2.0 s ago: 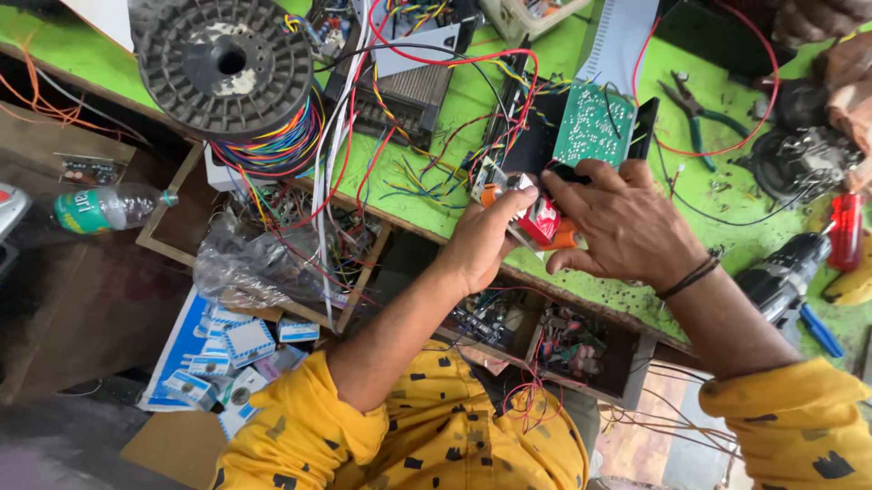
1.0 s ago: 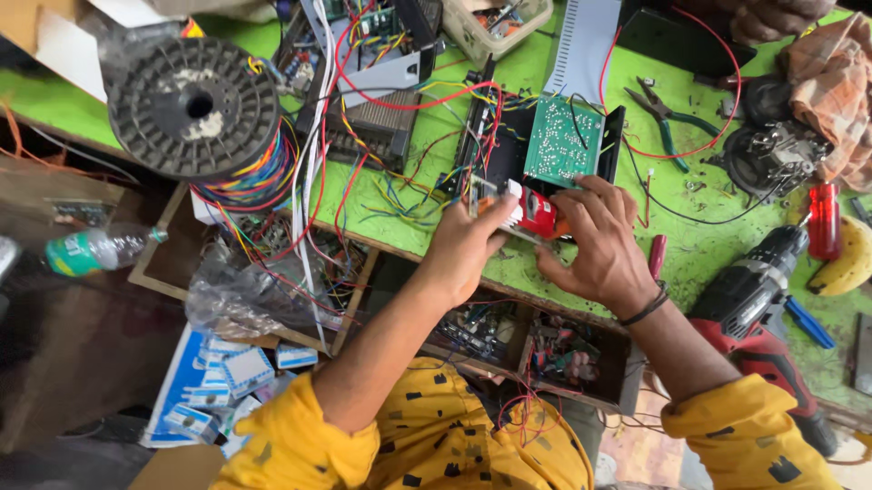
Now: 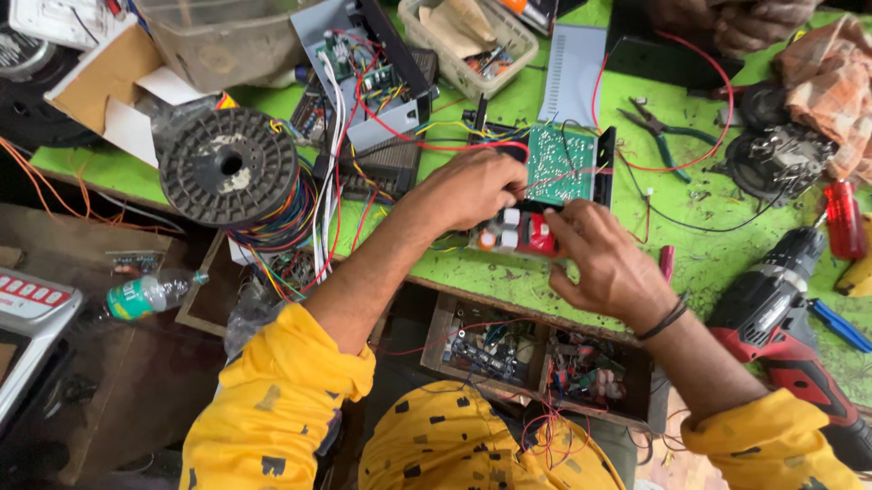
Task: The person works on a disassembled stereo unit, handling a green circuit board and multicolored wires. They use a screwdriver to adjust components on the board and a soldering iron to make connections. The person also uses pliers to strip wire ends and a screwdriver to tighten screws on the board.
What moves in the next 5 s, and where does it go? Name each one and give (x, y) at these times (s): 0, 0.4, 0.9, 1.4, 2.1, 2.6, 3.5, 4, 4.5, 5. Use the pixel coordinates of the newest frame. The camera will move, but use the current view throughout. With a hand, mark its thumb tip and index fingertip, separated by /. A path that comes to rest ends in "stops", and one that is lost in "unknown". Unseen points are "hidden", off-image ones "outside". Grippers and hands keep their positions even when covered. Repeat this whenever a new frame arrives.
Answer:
power supply circuit board with red transformer and orange capacitors: (534, 234) (529, 225) (540, 226) (534, 227) (532, 234) (534, 241) (537, 269) (540, 255) (543, 274) (543, 253)
left hand: (517, 200)/(521, 190) (498, 229)/(483, 165) (472, 240)/(459, 239) (465, 238)/(477, 213) (463, 255)/(465, 224) (489, 238)/(482, 202) (482, 281)/(481, 252) (490, 285)/(485, 258) (491, 283)/(488, 257) (492, 279)/(489, 251)
right hand: (556, 268)/(552, 212) (551, 260)/(549, 202) (565, 257)/(559, 204) (568, 257)/(554, 210) (566, 268)/(553, 224) (558, 283)/(551, 248) (578, 322)/(587, 294) unknown

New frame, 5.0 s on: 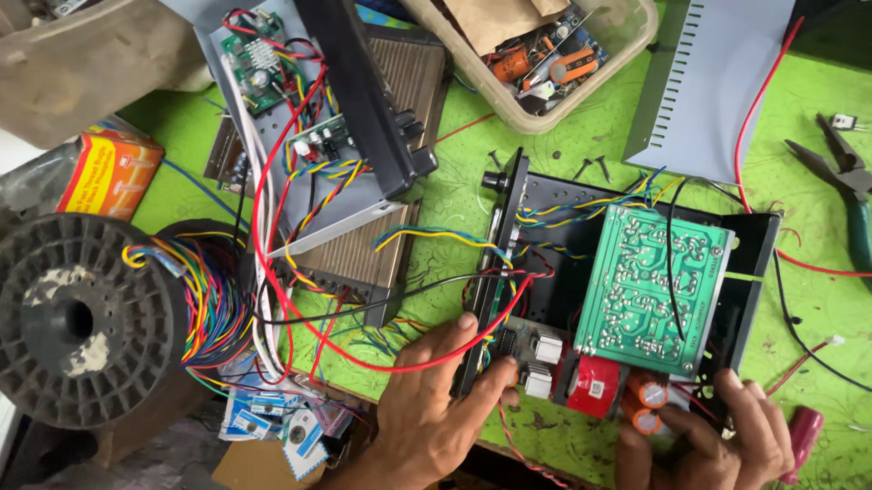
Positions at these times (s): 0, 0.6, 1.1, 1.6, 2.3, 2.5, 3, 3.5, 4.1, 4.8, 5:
power supply circuit board with red transformer and orange capacitors: (591, 385) (578, 420) (581, 395) (588, 382) (588, 382) (588, 382) (587, 433) stops
left hand: (510, 388)/(508, 361) (502, 401)/(499, 384) (503, 400)/(495, 381) (511, 390)/(506, 369) (504, 367)/(508, 341) (507, 351)/(510, 328) (483, 368)/(503, 346) (463, 360)/(452, 340) (468, 363)/(459, 346) (471, 370)/(463, 352) (470, 372)/(465, 353)
right hand: (632, 408)/(671, 408) (702, 417)/(688, 396) unknown

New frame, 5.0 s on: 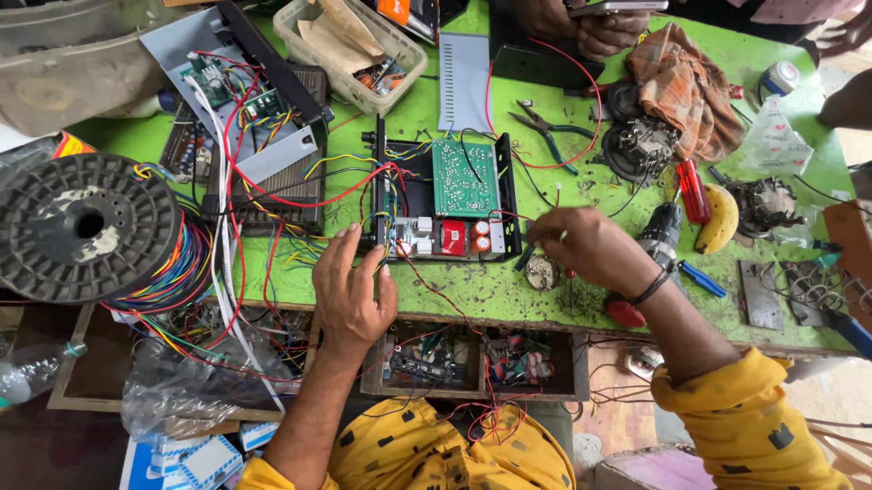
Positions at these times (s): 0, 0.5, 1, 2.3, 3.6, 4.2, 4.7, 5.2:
small black and blue electronic component: (528, 234) (528, 234) (532, 235) (535, 231) (478, 349) (479, 346) (514, 372) (469, 348)
left hand: (384, 262)/(377, 240) (385, 263)/(378, 241) (385, 264)/(378, 243) (386, 264)/(381, 243) (474, 355)/(478, 347) (460, 343)/(459, 333) (468, 346)/(472, 333) (464, 354)/(469, 334)
right hand: (544, 240)/(533, 233) (553, 230)/(540, 231) (540, 247)/(539, 236) (546, 233)/(541, 228) (486, 352)/(483, 340) (492, 348)/(487, 331) (485, 353)/(482, 338) (481, 361)/(476, 344)

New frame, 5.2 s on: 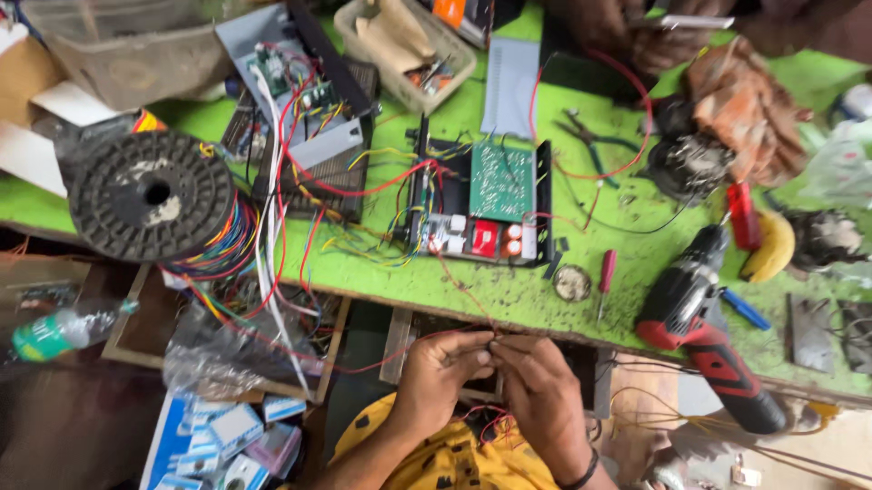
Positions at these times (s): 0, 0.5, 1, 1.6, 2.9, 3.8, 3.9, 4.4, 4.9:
small black and blue electronic component: (492, 348) (482, 361) (481, 365) (487, 373) (490, 364) stops
left hand: (486, 356)/(493, 336) (476, 365)/(486, 350) (473, 370)/(479, 361) (477, 386)/(484, 367) (483, 373)/(490, 355) (479, 376)/(483, 362) stops
right hand: (503, 364)/(499, 346) (498, 375)/(492, 354) (491, 369)/(490, 359) (497, 380)/(497, 366) (497, 371)/(497, 359) (492, 375)/(497, 353) stops

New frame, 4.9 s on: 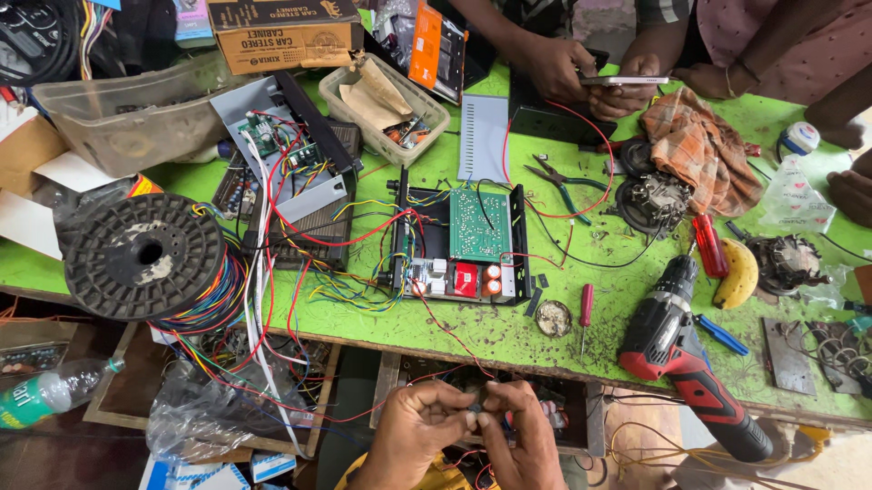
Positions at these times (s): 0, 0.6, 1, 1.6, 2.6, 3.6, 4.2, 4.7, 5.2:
power supply circuit board with red transformer and orange capacitors: (463, 279) (463, 279) (463, 279) (463, 279) (464, 278) (466, 283) (466, 294) (464, 294) (463, 300)
small black and blue electronic component: (478, 406) (480, 407) (525, 412) hidden hidden hidden hidden hidden hidden
left hand: (470, 417)/(470, 405) (472, 416)/(473, 406) (415, 359)/(417, 345) (500, 402)/(508, 390) (440, 293)/(433, 279) (446, 291)/(433, 274) (446, 303)/(431, 290) (423, 303)/(426, 278) (429, 305)/(454, 262)
right hand: (485, 418)/(492, 388) (487, 416)/(488, 392) (505, 394)/(512, 371) (514, 426)/(508, 389) (570, 276)/(571, 269) (478, 308)/(507, 261) (480, 326)/(502, 274) (488, 297)/(506, 267) (504, 300)/(510, 293)

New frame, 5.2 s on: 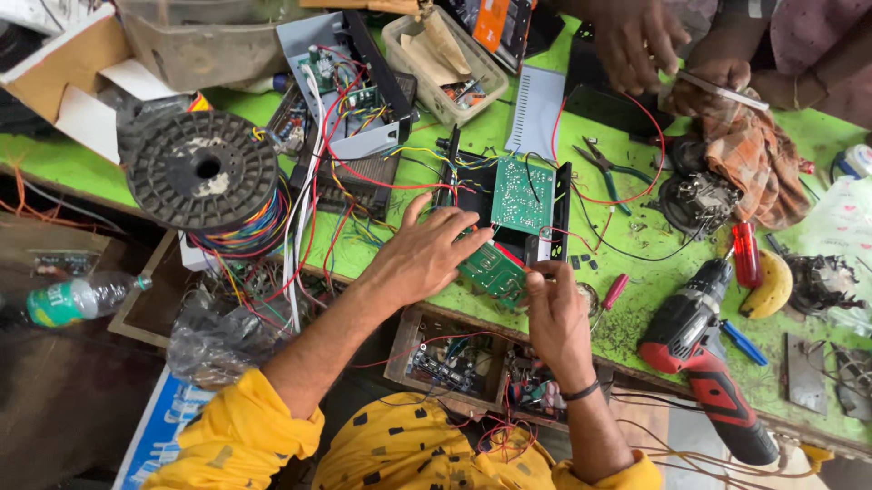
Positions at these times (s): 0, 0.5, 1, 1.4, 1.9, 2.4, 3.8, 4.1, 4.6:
power supply circuit board with red transformer and orange capacitors: (492, 269) (492, 274) (484, 270) (484, 270) (481, 275) (483, 276) (500, 276) (506, 280) (512, 270)
left hand: (456, 270)/(490, 230) (463, 257)/(469, 237) (465, 261)/(464, 231) (463, 260)/(465, 229) (460, 261)/(463, 234) (463, 260)/(467, 236) (469, 260)/(472, 219) (473, 260)/(479, 230) (457, 237)/(457, 220)
right hand: (532, 275)/(537, 271) (515, 320)/(534, 275) (514, 307)/(529, 266) (509, 310)/(534, 263) (503, 319)/(520, 273) (503, 324)/(521, 277) (501, 319)/(527, 276) (525, 305)/(528, 276) (539, 291)/(527, 270)

